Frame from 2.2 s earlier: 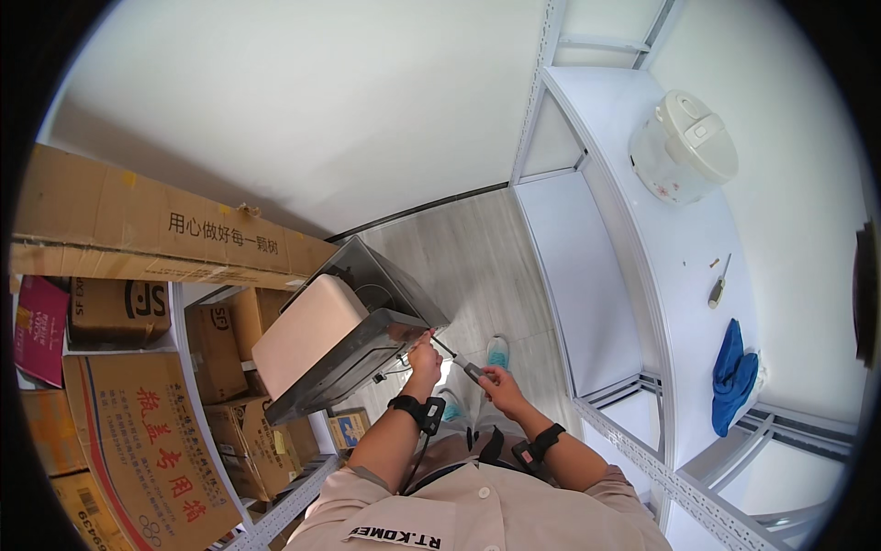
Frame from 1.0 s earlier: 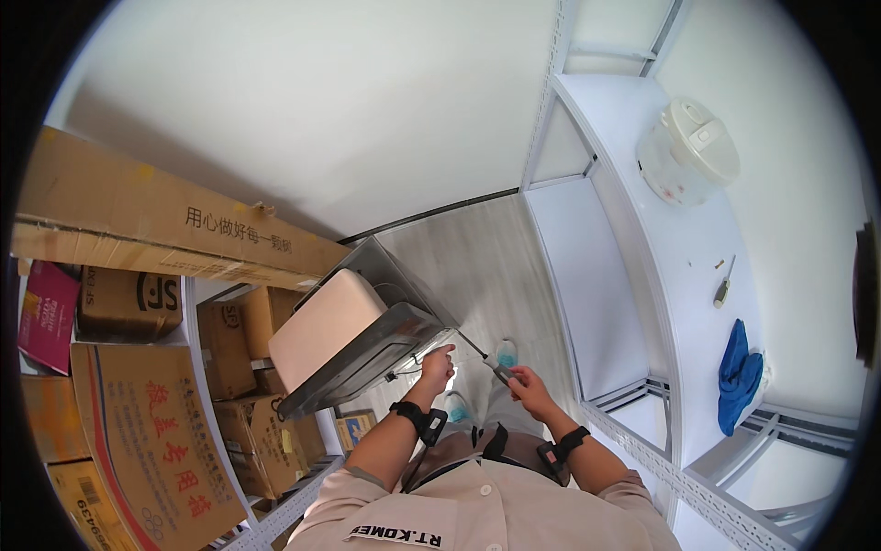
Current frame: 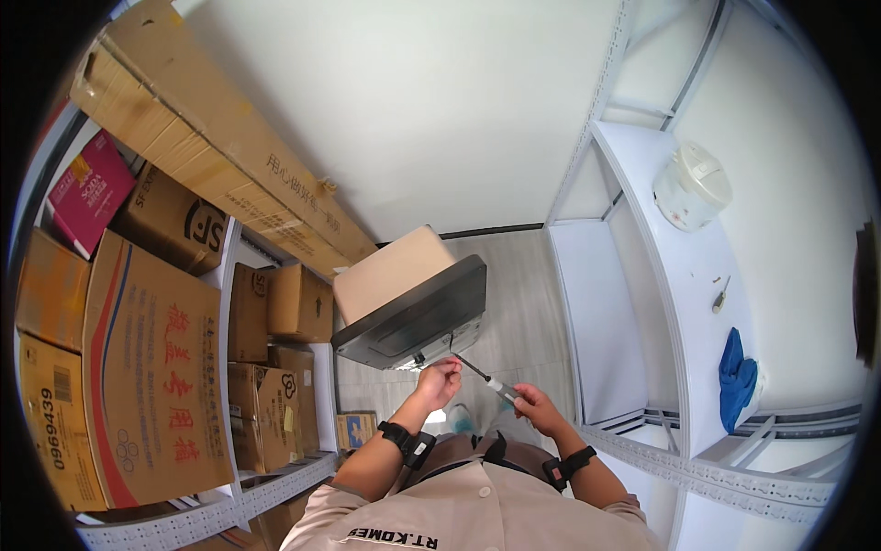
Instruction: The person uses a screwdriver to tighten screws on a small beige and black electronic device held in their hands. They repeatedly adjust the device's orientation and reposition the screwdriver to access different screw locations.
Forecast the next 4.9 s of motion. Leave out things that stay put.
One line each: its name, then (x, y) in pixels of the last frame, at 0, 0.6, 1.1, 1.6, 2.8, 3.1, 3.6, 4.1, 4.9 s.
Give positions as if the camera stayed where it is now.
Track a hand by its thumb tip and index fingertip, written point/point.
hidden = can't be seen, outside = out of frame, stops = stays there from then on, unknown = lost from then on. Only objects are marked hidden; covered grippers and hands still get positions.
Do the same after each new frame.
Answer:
gray-handled screwdriver: (497, 386) (525, 385) (542, 389) (543, 388) (544, 387) (552, 387) (541, 390) (503, 385) (465, 382)
left hand: (452, 362)/(458, 358) (465, 369)/(473, 363) (481, 381)/(485, 380) (484, 390)/(488, 388) (482, 396)/(486, 400) (487, 384)/(490, 387) (483, 364)/(488, 365) (460, 355)/(464, 356) (438, 349)/(438, 350)
right hand: (515, 401)/(512, 392) (547, 396)/(541, 387) (566, 395)/(558, 385) (568, 394)/(560, 384) (573, 383)/(566, 382) (582, 387)/(574, 385) (562, 408)/(559, 389) (518, 408)/(519, 393) (476, 400)/(478, 390)

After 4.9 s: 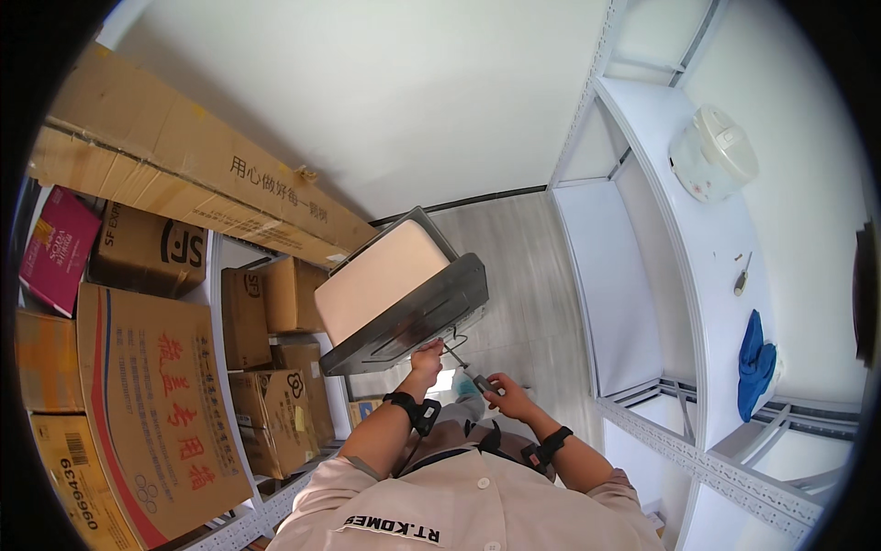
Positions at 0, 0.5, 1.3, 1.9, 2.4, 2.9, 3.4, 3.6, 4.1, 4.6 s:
right hand: (485, 394)/(487, 382) (481, 394)/(484, 380) (477, 395)/(480, 380) (476, 396)/(481, 381) (475, 396)/(478, 382) (477, 387)/(476, 380) (482, 377)/(485, 377) stops

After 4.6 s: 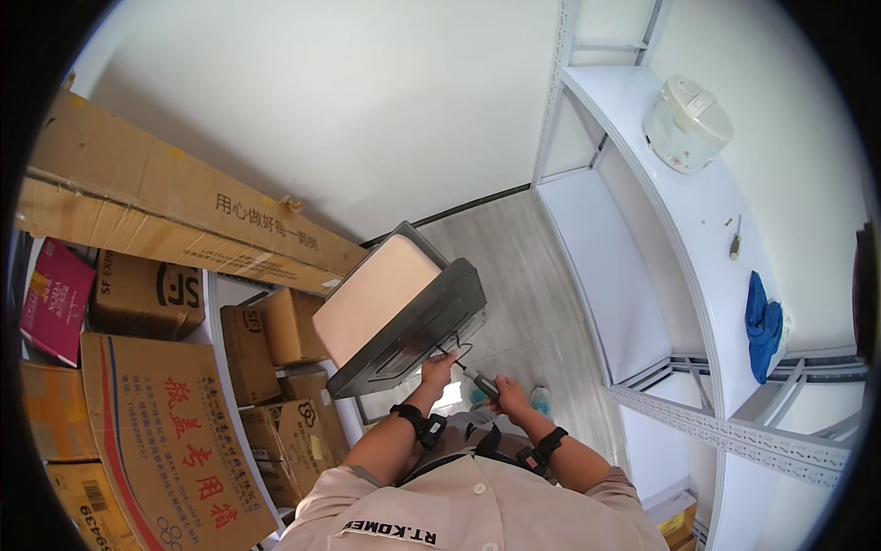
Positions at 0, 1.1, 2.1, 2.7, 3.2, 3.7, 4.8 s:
gray-handled screwdriver: (474, 373) (474, 375) (471, 378) (471, 379) (476, 377) (495, 380) (545, 393)
left hand: (455, 350)/(452, 360) (466, 359)/(463, 370) (434, 352)/(437, 354) (438, 347)/(438, 349) (437, 344)/(439, 349) (438, 347)/(441, 348) (475, 391)/(487, 391)
right hand: (494, 378)/(492, 383) (494, 381)/(491, 384) (482, 389)/(485, 389) (483, 391)/(486, 386) (486, 391)/(492, 381) (508, 393)/(511, 383) (574, 398)/(567, 383)

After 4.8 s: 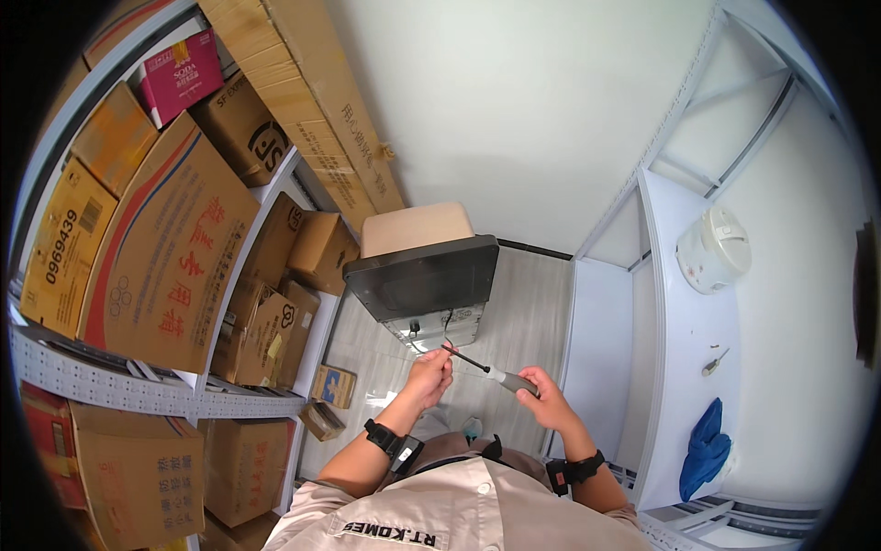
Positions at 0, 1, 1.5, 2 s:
left hand: (446, 346)/(455, 352) (422, 361)/(432, 353) (417, 361)/(426, 358) (423, 351)/(432, 349)

